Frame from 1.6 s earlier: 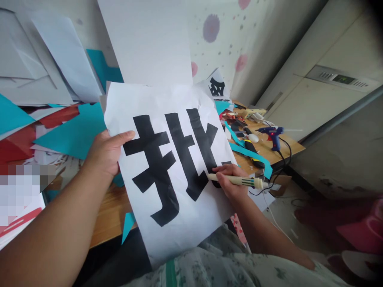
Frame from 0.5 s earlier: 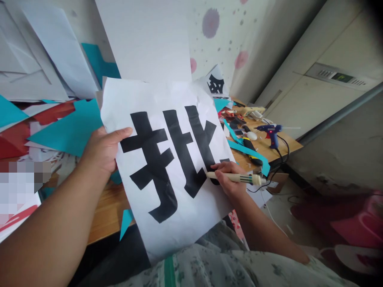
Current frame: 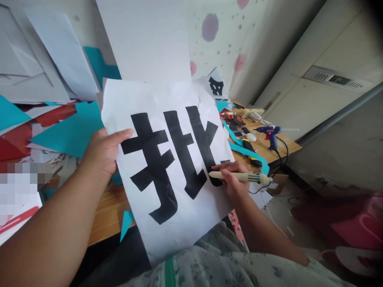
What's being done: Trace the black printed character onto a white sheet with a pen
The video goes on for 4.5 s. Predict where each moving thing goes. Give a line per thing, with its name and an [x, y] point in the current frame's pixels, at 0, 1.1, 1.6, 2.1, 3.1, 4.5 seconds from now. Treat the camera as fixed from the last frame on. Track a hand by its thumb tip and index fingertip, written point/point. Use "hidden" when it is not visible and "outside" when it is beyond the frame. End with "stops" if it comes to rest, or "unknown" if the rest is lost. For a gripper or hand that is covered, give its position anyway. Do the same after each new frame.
cream multicolor pen: [238, 176] [228, 183] [232, 180] [228, 171] [214, 152] [221, 154]
right hand: [220, 171]/[223, 177] [207, 176]/[210, 179] [212, 171]/[215, 176] [209, 165]/[214, 170] [196, 146]/[201, 153] [202, 152]/[207, 160]

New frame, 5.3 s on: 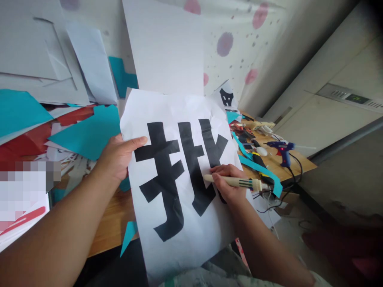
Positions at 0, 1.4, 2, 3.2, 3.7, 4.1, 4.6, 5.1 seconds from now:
cream multicolor pen: [233, 181] [235, 184] [231, 169] [237, 169] [238, 167] [237, 150] [233, 151] [235, 152]
right hand: [213, 175]/[217, 182] [215, 178]/[221, 187] [211, 158]/[214, 164] [216, 155]/[218, 164] [220, 154]/[223, 164] [219, 142]/[224, 150] [215, 143]/[220, 150] [216, 144]/[221, 153]

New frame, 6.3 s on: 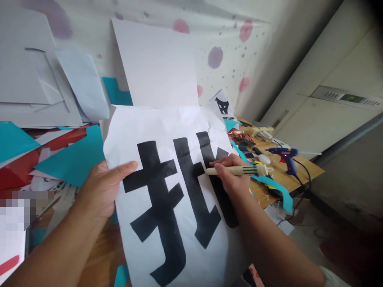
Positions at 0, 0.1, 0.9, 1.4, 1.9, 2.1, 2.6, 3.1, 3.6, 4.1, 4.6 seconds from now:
cream multicolor pen: [237, 171] [236, 171] [235, 181] [235, 183] [240, 181] [240, 181] [238, 172] [229, 154] [227, 154] [224, 151] [223, 150]
left hand: [142, 163]/[136, 150] [143, 162]/[136, 149] [138, 163]/[128, 151] [138, 164]/[125, 146] [138, 164]/[126, 150] [138, 163]/[128, 149] [141, 162]/[132, 152] [140, 161]/[135, 149] stops
right hand: [215, 165]/[221, 174] [214, 165]/[220, 175] [209, 167]/[214, 175] [211, 166]/[215, 175] [217, 162]/[220, 173] [216, 163]/[220, 174] [218, 160]/[224, 169] [205, 152]/[214, 159] [203, 154]/[212, 161] [202, 150]/[211, 159] [201, 146]/[210, 154]

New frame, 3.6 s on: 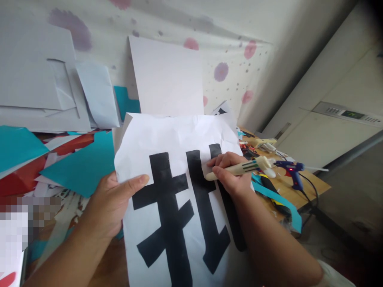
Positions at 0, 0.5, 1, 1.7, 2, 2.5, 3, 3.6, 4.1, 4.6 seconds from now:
cream multicolor pen: [238, 169] [236, 166] [234, 164] [231, 162] [228, 158] [227, 159] [229, 159] [226, 159] [228, 149] [227, 147]
left hand: [153, 173]/[145, 157] [153, 172]/[144, 156] [153, 171]/[144, 157] [153, 171]/[147, 163] [152, 173]/[146, 165] [153, 171]/[147, 160] [153, 172]/[146, 161] [151, 171]/[145, 157] [151, 172]/[146, 158] [150, 171]/[142, 156]
right hand: [214, 167]/[223, 176] [212, 164]/[222, 173] [211, 159]/[220, 168] [209, 155]/[218, 165] [208, 153]/[216, 162] [207, 152]/[215, 161] [207, 151]/[214, 160] [207, 152]/[214, 161] [209, 141]/[215, 150] [207, 142]/[214, 151]

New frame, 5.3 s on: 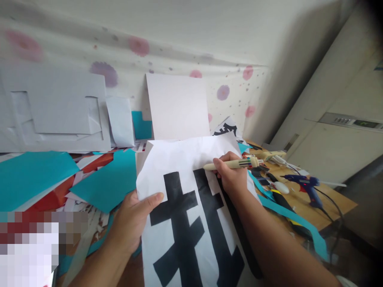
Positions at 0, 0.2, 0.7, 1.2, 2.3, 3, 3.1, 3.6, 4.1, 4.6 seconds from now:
cream multicolor pen: [233, 164] [232, 166] [232, 166] [234, 166] [226, 170] [224, 171] [224, 172] [226, 171] [228, 171] [235, 166]
right hand: [214, 159]/[220, 167] [213, 160]/[220, 168] [213, 161]/[220, 169] [215, 161]/[222, 170] [205, 165]/[213, 172] [203, 168]/[210, 173] [203, 168]/[210, 173] [205, 167]/[212, 173] [208, 165]/[215, 172] [217, 159]/[224, 169]

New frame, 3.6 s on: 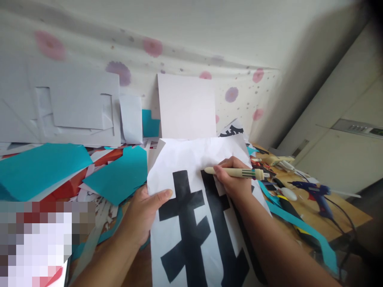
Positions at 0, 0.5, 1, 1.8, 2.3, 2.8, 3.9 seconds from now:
white paper with large black printed character: [204, 218] [204, 217] [204, 217] [204, 217] [205, 217] [205, 218] [212, 230]
cream multicolor pen: [235, 172] [236, 172] [244, 168] [236, 170] [233, 173] [239, 172] outside
left hand: [174, 186]/[168, 168] [174, 185]/[168, 170] [174, 185]/[169, 173] [174, 185]/[170, 171] [174, 185]/[170, 170] [174, 184]/[170, 171] [167, 174]/[149, 151]
right hand: [213, 167]/[220, 173] [216, 165]/[223, 173] [226, 160]/[232, 170] [214, 165]/[221, 172] [211, 168]/[218, 174] [219, 166]/[226, 174] [220, 268]/[211, 256]

